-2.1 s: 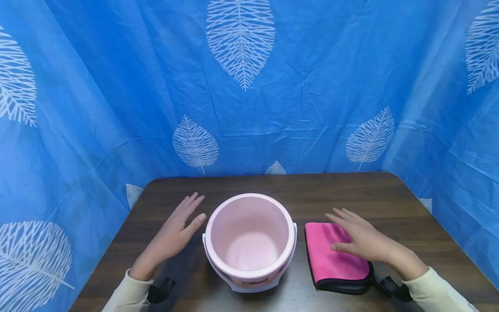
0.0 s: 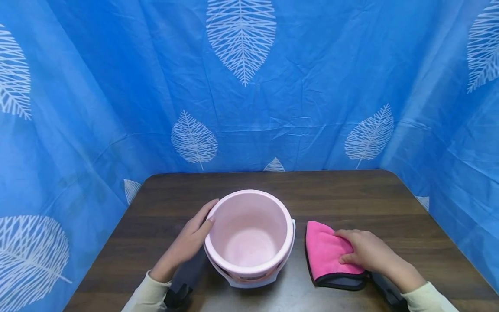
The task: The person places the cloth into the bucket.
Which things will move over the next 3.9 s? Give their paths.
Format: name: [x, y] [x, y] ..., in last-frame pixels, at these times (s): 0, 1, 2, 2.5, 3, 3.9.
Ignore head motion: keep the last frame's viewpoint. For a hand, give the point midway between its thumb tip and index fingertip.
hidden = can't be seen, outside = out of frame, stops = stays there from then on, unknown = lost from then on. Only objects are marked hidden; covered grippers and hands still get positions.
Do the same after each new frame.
pink cloth with black trim: [335, 253] [333, 244] [332, 226] [328, 221] [318, 215] [302, 213]
right hand: [339, 251] [339, 241] [339, 222] [336, 217] [327, 211] [310, 206]

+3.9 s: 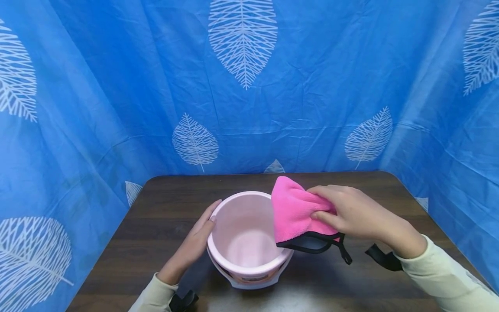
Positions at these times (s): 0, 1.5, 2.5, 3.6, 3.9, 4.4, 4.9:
pink cloth with black trim: [303, 214] [272, 219] [262, 226] [264, 241] [263, 245] stops
right hand: [311, 207] [280, 209] [267, 216] [258, 224] [256, 226] [254, 233] [252, 229]

